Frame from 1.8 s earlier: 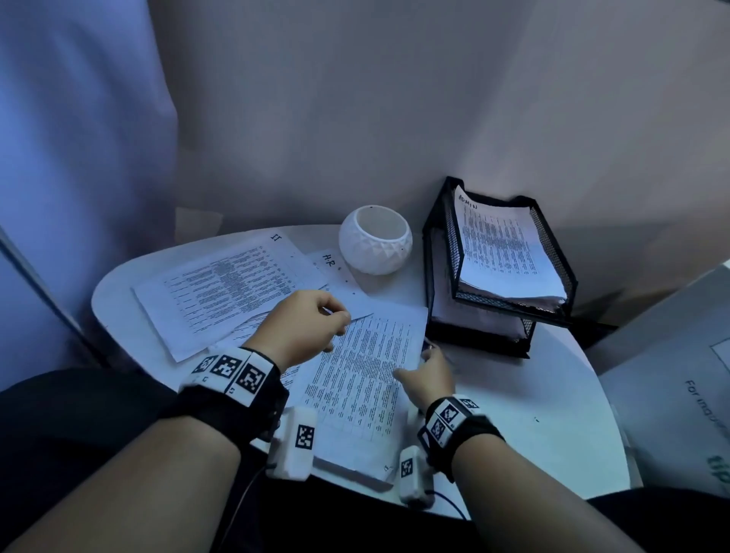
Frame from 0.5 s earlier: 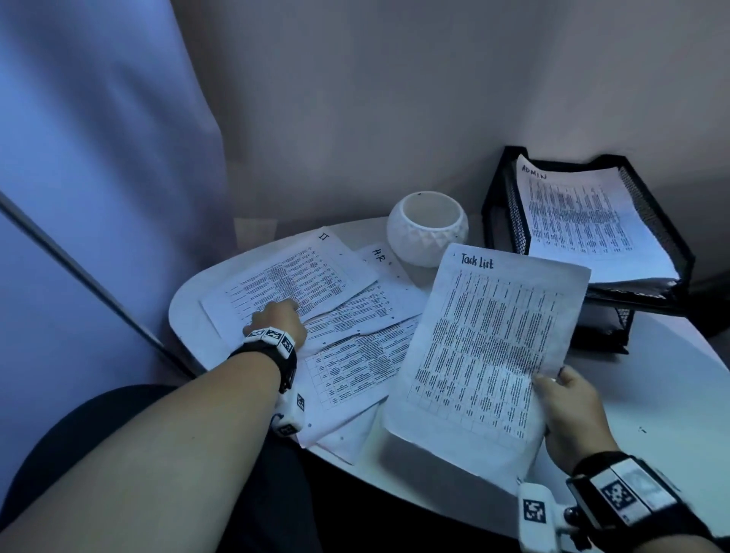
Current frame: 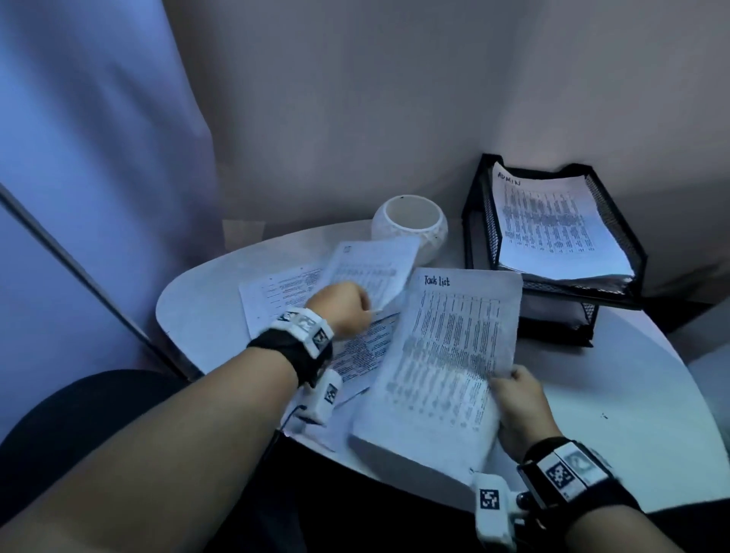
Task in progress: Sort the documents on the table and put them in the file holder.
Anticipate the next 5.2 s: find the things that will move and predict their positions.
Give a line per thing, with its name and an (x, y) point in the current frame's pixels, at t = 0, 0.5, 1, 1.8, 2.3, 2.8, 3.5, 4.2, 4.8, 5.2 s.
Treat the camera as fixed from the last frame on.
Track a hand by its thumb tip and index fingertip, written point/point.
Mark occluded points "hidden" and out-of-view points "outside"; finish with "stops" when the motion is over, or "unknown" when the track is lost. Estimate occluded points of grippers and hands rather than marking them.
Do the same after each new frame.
stack of printed documents: (443, 365) (457, 399) (447, 390) (456, 394) (467, 384) (469, 393) (466, 392) (459, 388) (457, 393) (479, 363)
printed sheet headed IT: (365, 277) (475, 380) (457, 390) (463, 395) hidden hidden hidden hidden hidden hidden
printed sheet headed HR: (287, 296) (287, 296) (328, 296) (362, 299) (483, 381) (476, 396) (473, 399) hidden hidden hidden
printed sheet headed I.T.: (363, 353) (363, 353) (363, 353) (363, 353) (363, 353) (353, 340) (424, 318) (472, 393) (467, 400) hidden
printed sheet headed I.T.: hidden hidden hidden hidden (338, 292) (338, 292) (338, 292) (322, 337) (375, 299) (491, 363)
left hand: (372, 315)/(364, 321) (482, 419)/(489, 414) (358, 338)/(371, 328) (365, 319)/(367, 325) (480, 426)/(503, 433) (368, 400)/(362, 356) (443, 340)/(433, 352) (365, 373)/(362, 354) (384, 328)/(377, 340) (515, 413)/(507, 413)
right hand: (485, 379)/(485, 370) (513, 349)/(478, 363) (489, 390)/(488, 374) (499, 397)/(499, 389) (492, 385)/(490, 388) (510, 396)/(510, 391) (502, 401)/(499, 386) (499, 384)/(498, 383) (498, 391)/(493, 383) (511, 367)/(491, 360)

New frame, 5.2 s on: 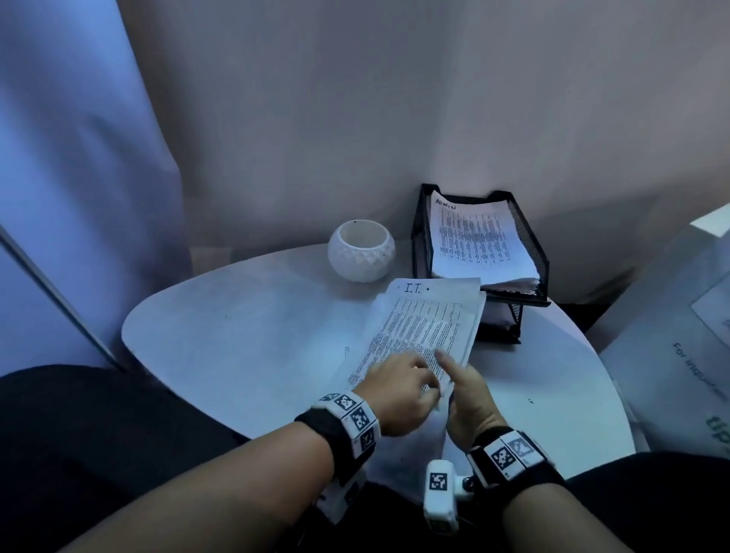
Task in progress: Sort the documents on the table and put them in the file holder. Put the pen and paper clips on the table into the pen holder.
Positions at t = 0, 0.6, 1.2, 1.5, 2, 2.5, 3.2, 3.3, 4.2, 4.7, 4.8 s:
stack of printed documents: (411, 353) (381, 321) (401, 358) (407, 356) (407, 343) (373, 323) (464, 336) (471, 334) (447, 302) hidden hidden
printed sheet headed I.T.: (413, 348) (382, 317) (400, 361) (406, 361) (407, 348) (372, 326) (455, 334) (459, 332) hidden hidden hidden
round white pen holder: (362, 251) (362, 251) (362, 251) (362, 251) (362, 251) (362, 251) (362, 251) (362, 251) (362, 251) (344, 242) (346, 243)
left hand: (438, 391)/(436, 395) (340, 325)/(336, 317) (353, 345)/(350, 324) (355, 353)/(365, 341) (355, 369)/(349, 382) (340, 341)/(337, 352) (351, 330)/(349, 334) (355, 328)/(353, 335) (342, 300)/(340, 306) (330, 287)/(326, 285) (327, 281)/(323, 278)
right hand: (435, 354)/(422, 352) (425, 346)/(422, 332) (460, 345)/(464, 332) (464, 351)/(467, 340) (435, 386)/(430, 367) (409, 400)/(404, 390) (475, 394)/(477, 390) (483, 388)/(487, 384) (474, 314)/(471, 310) (343, 271)/(350, 240) (342, 277)/(351, 235)

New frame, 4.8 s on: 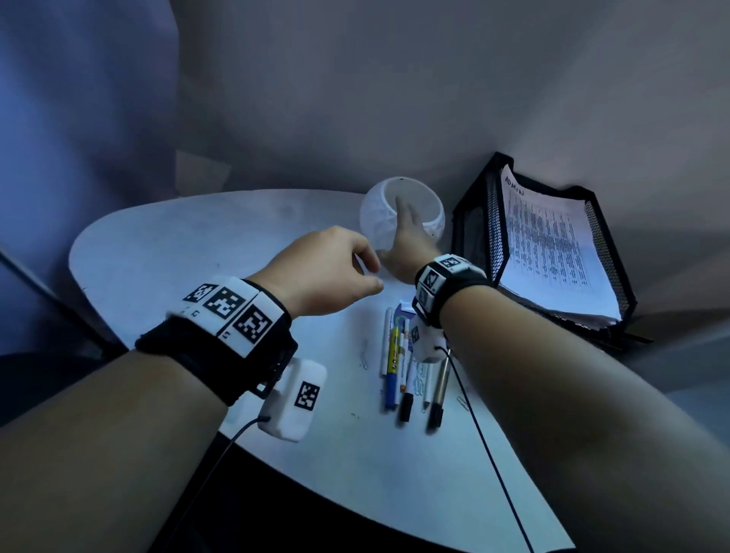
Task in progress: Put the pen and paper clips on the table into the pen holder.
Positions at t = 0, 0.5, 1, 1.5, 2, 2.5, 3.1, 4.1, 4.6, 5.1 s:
round white pen holder: (400, 214) (392, 243) (377, 373) (381, 310) (375, 306) (375, 308) (364, 320) (361, 324) (359, 314) (356, 318)
metallic pen with black cap: (440, 395) (440, 395) (440, 395) (441, 390) (455, 341) (455, 346) (464, 325) (383, 320) (380, 312) (379, 314)
thin white pen: (429, 385) (429, 385) (429, 385) (429, 385) (429, 385) (429, 385) (429, 385) (455, 380) (447, 342) (422, 351)
left hand: (385, 278)/(377, 269) (367, 281)/(389, 227) (357, 379)/(343, 360) (356, 341)/(340, 328) (361, 333)/(346, 319) (357, 333)/(344, 320) (346, 342)/(331, 328) (339, 343)/(332, 332) (340, 338)/(331, 325) (340, 341)/(330, 326)
right hand: (380, 254)/(402, 201) (392, 290)/(391, 274) (454, 371)/(446, 333) (450, 385)/(459, 370) (456, 357)/(451, 353) (454, 360)/(464, 349) (457, 340)/(455, 345) (464, 343)/(456, 343) (450, 361)/(447, 354) (410, 378)/(416, 375)

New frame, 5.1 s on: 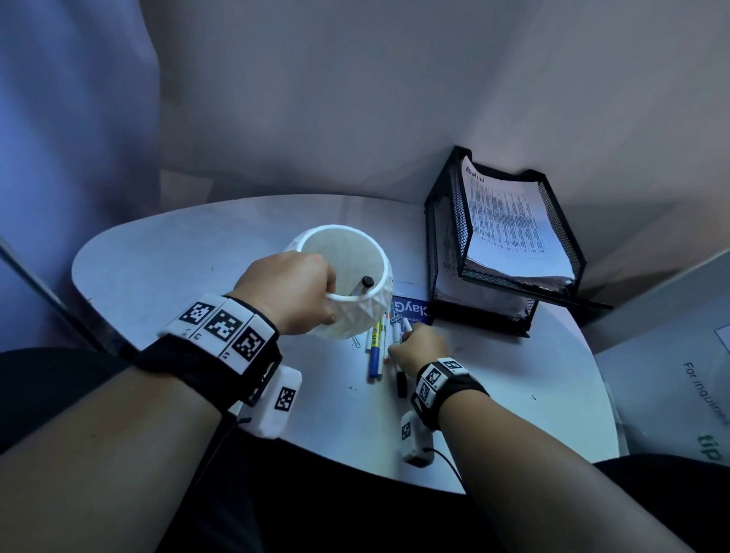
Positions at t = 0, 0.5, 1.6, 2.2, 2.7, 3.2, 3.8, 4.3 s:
round white pen holder: (342, 279) (347, 283) (327, 264) (328, 264) (329, 267) (327, 270) (334, 286) (330, 278)
white marker with black cap: (399, 363) (441, 242) hidden hidden hidden hidden hidden hidden
white pen with orange tip: (387, 340) (387, 340) (379, 334) (390, 313) (389, 317) (420, 283) (328, 249) hidden
thin white pen: (407, 326) (467, 221) hidden hidden hidden hidden hidden hidden
left hand: (331, 312)/(321, 300) (336, 315)/(328, 304) (315, 294)/(311, 283) (320, 295)/(314, 283) (319, 296)/(315, 284) (317, 299)/(312, 288) (323, 314)/(315, 302) (326, 302)/(318, 287)
right hand: (399, 351)/(404, 348) (443, 228)/(444, 223) (387, 329)/(387, 318) (384, 331)/(387, 327) (380, 340)/(387, 340) (422, 298)/(414, 306) (366, 243)/(351, 216) (335, 283)/(327, 276)

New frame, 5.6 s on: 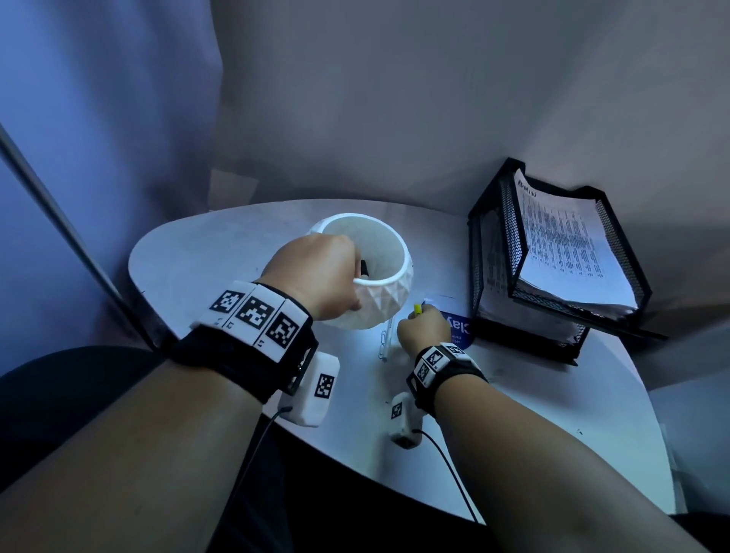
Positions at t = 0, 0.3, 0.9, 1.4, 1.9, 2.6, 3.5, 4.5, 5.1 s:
round white pen holder: (363, 269) (362, 270) (391, 312) (417, 327) (412, 319) (406, 313) (405, 320) (410, 328) (405, 320)
yellow and blue marker: (417, 310) (412, 319) (504, 292) (452, 352) (450, 331) (441, 330) (437, 334) (442, 345) (434, 337)
slim white pen: (388, 336) (400, 323) (540, 251) (422, 331) hidden hidden hidden hidden hidden
left hand: (356, 298)/(351, 283) (355, 300)/(348, 285) (372, 337)/(371, 325) (393, 353)/(395, 337) (390, 346)/(391, 330) (386, 338)/(387, 323) (386, 345)/(387, 325) (388, 351)/(387, 336) (386, 346)/(384, 328)
right hand: (413, 326)/(411, 321) (405, 339)/(412, 328) (502, 259)/(511, 259) (533, 307)/(529, 303) (525, 395)/(512, 366) (515, 378)/(508, 379) (502, 390)/(500, 394) (491, 324)/(482, 308) (505, 363)/(503, 353)

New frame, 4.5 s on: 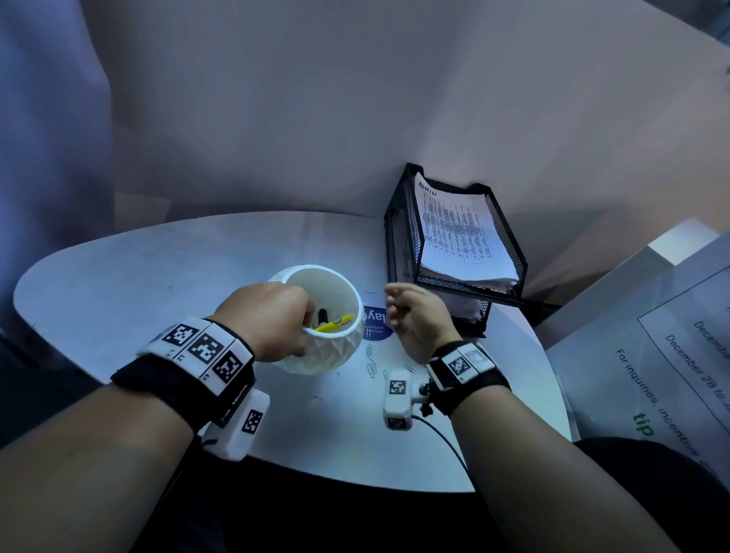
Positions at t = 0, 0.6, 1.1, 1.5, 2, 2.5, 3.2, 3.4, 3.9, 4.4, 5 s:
round white pen holder: (318, 318) (313, 312) (311, 313) (312, 313) (310, 314) (311, 316) (294, 295) stops
yellow and blue marker: (334, 324) (330, 317) (328, 317) (328, 318) (327, 318) (328, 320) (312, 299) stops
left hand: (300, 343)/(297, 329) (297, 338)/(294, 322) (296, 338)/(296, 322) (298, 339)/(294, 323) (296, 340)/(295, 324) (299, 340)/(298, 320) (286, 318)/(280, 309) (285, 319)/(283, 307) stops
right hand: (395, 307)/(385, 293) (419, 342)/(417, 334) (408, 372)/(399, 366) (394, 372)/(391, 373) (381, 387)/(381, 389) (339, 283)/(323, 281) (356, 328)/(362, 336) (366, 333)/(362, 334) (377, 341)/(370, 337) (366, 339)/(361, 335) (364, 340)/(357, 335)

